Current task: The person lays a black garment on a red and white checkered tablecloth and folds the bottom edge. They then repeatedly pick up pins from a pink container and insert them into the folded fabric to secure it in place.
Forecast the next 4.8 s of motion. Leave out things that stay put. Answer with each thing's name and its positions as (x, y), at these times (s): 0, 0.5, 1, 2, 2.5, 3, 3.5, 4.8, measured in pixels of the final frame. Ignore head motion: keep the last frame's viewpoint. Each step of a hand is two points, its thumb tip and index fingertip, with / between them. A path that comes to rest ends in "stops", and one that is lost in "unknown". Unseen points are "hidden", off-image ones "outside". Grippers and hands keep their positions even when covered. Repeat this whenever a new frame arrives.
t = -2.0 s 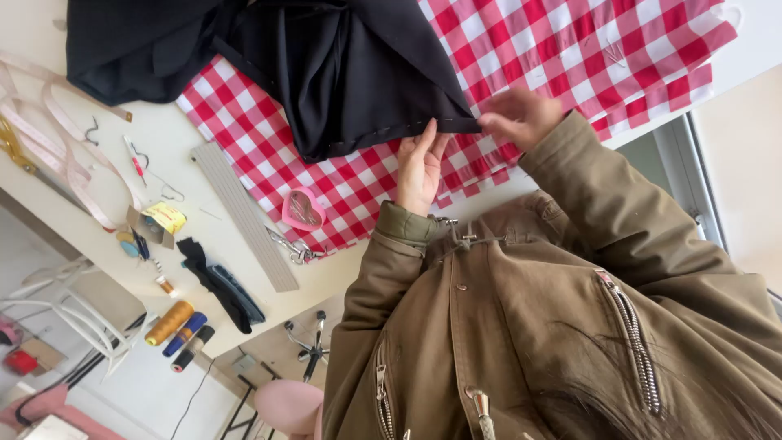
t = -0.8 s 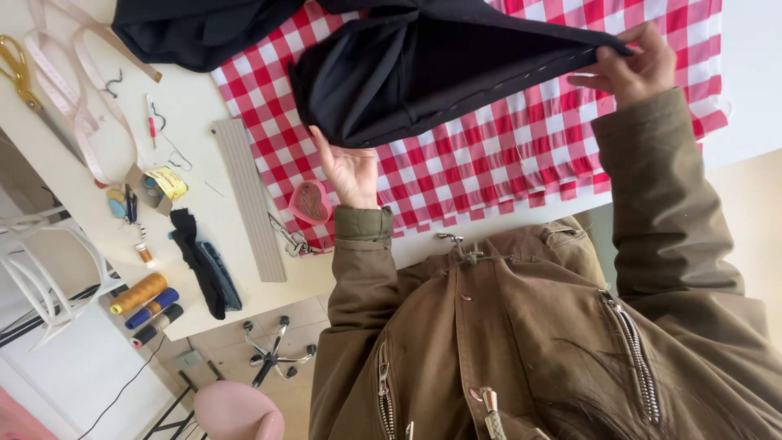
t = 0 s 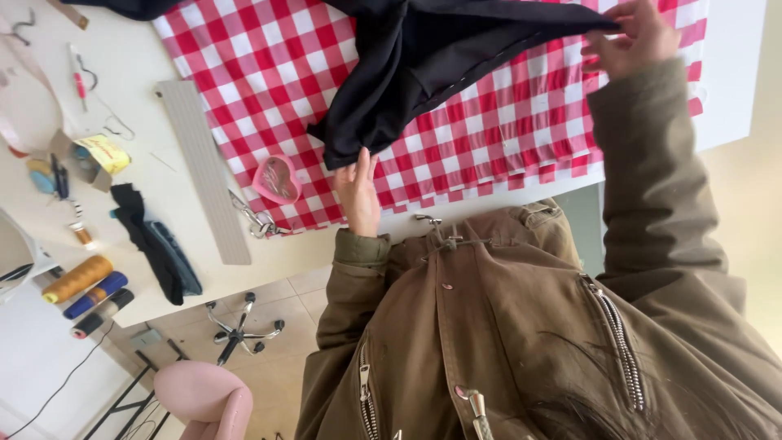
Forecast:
black trousers: (403, 49) (402, 45) (402, 45) (348, 42) (430, 64) (392, 72) (406, 69) (415, 64)
left hand: (361, 154)/(352, 135) (435, 183)/(421, 180) (437, 175)/(429, 176) (343, 140)/(325, 115) (404, 166)/(395, 150) (370, 167)/(359, 159) (385, 152)/(370, 147) (417, 173)/(397, 180)
right hand: (599, 34)/(609, 20) (500, 136)/(506, 130) (600, 106)/(608, 111) (547, 58)/(561, 36) outside (508, 116)/(509, 105) (525, 105)/(529, 98) (556, 88)/(552, 76)

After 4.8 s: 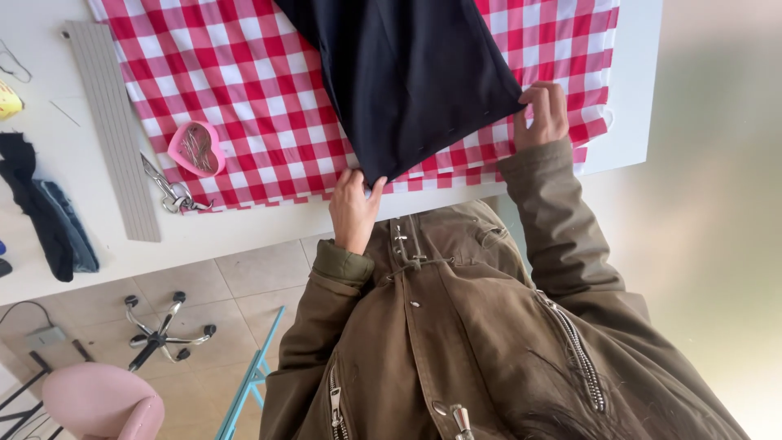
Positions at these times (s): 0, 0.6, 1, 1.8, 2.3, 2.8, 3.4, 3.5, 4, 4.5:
black trousers: (409, 73) (431, 23) (329, 104) outside (480, 64) outside (337, 87) (335, 77) (362, 78) (369, 93)
left hand: (385, 178)/(364, 184) (437, 193)/(422, 200) (443, 332)/(429, 310) (222, 32)/outside (236, 31)/outside unknown
right hand: (525, 107)/(524, 96) (617, 59)/(616, 56) (594, 176)/(583, 152) (590, 182)/(576, 156) (718, 238)/(699, 234) unknown

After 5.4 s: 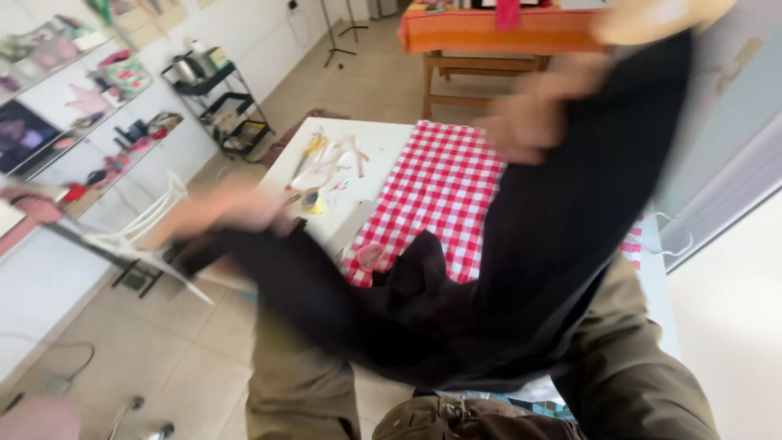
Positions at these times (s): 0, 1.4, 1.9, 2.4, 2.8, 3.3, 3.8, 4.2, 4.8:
black trousers: (513, 281) (219, 374) (249, 400) (222, 429) (205, 437) (213, 362) (363, 251) (488, 210) (491, 199)
right hand: (616, 56)/(575, 40) outside (380, 394)/(356, 394) (405, 397)/(389, 401) (423, 392)/(422, 399) (439, 373)/(437, 364) (522, 325)/(518, 321) (554, 190)/(553, 192) (541, 193)/(539, 198)

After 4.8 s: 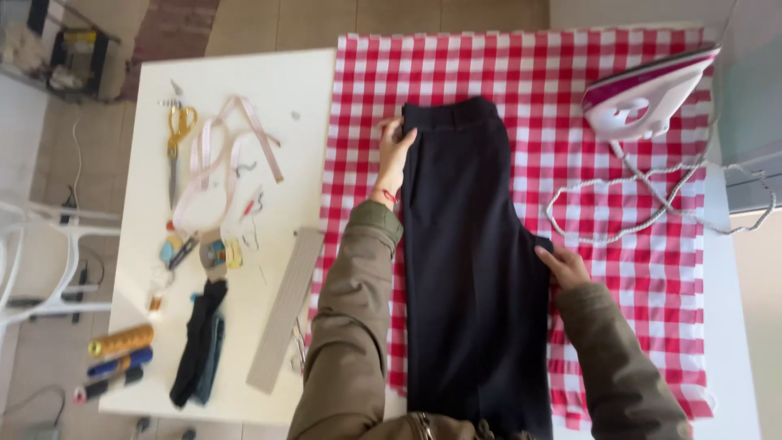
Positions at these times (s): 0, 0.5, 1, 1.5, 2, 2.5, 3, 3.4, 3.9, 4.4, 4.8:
black trousers: (470, 263) (468, 253) (471, 253) (467, 267) (460, 315) (467, 197) (459, 238) (437, 310) (442, 352) (442, 342) (417, 204)
left hand: (417, 131)/(410, 120) (416, 110)/(414, 107) (413, 107)/(372, 87) (411, 152)/(389, 145) (394, 215)/(404, 193) (396, 21)/(364, 8) (413, 213)/(399, 196) (395, 356)/(388, 346) (400, 428)/(399, 420) outside/(400, 439) (305, 171)/(301, 148)
right hand: (537, 250)/(532, 250) (540, 253)/(537, 249) (541, 248)/(538, 244) (534, 250)/(543, 247) (585, 381)/(561, 340) (535, 98)/(577, 58) (503, 284)/(508, 271) (491, 393)/(493, 380) (494, 418)/(496, 401) (511, 439)/(513, 426) (569, 169)/(576, 164)

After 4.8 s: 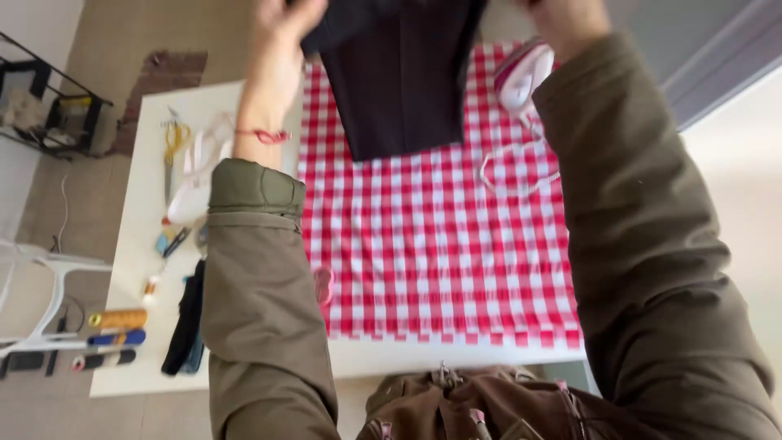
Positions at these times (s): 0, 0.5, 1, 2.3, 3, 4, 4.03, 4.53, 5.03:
black trousers: (397, 67) (448, 54) (446, 202) (437, 220) (455, 226) (447, 232) (446, 232) (447, 231) (435, 225)
left hand: (309, 17)/(303, 18) (341, 62)/(348, 45) (409, 268)/(414, 269) (387, 217)/(397, 217) (423, 241)/(431, 236) (399, 296)/(402, 292) (398, 297)/(401, 292) (410, 277)/(394, 265) (406, 281)/(393, 274)
right hand: (507, 21)/(515, 26) (587, 27)/(580, 17) (510, 264)/(508, 260) (519, 217)/(517, 223) (527, 269)/(530, 268) (509, 284)/(504, 277) (509, 284)/(505, 278) (501, 288)/(498, 276) (452, 218)/(470, 190)

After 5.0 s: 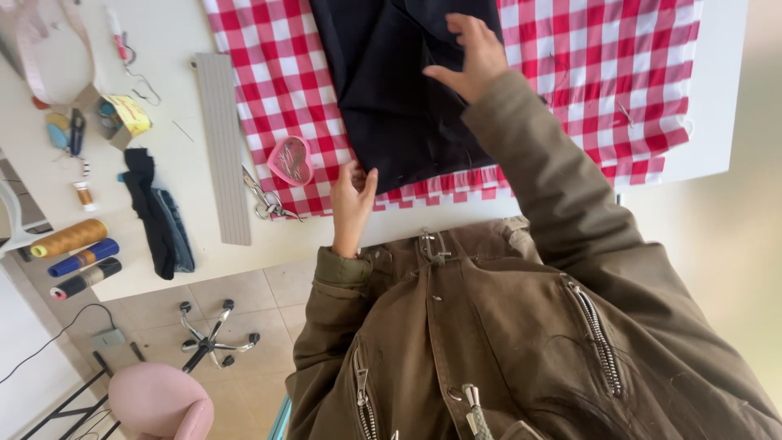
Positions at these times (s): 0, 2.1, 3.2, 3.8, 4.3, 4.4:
black trousers: (403, 86) (403, 90) (422, 59) (438, 49) (406, 13) (407, 8)
left hand: (375, 171)/(358, 163) outside outside outside outside outside
right hand: (428, 70)/(452, 16) (749, 331)/(770, 309) (608, 214)/(613, 206) (617, 208)/(623, 202) (600, 173)/(613, 151) (605, 171)/(623, 145)

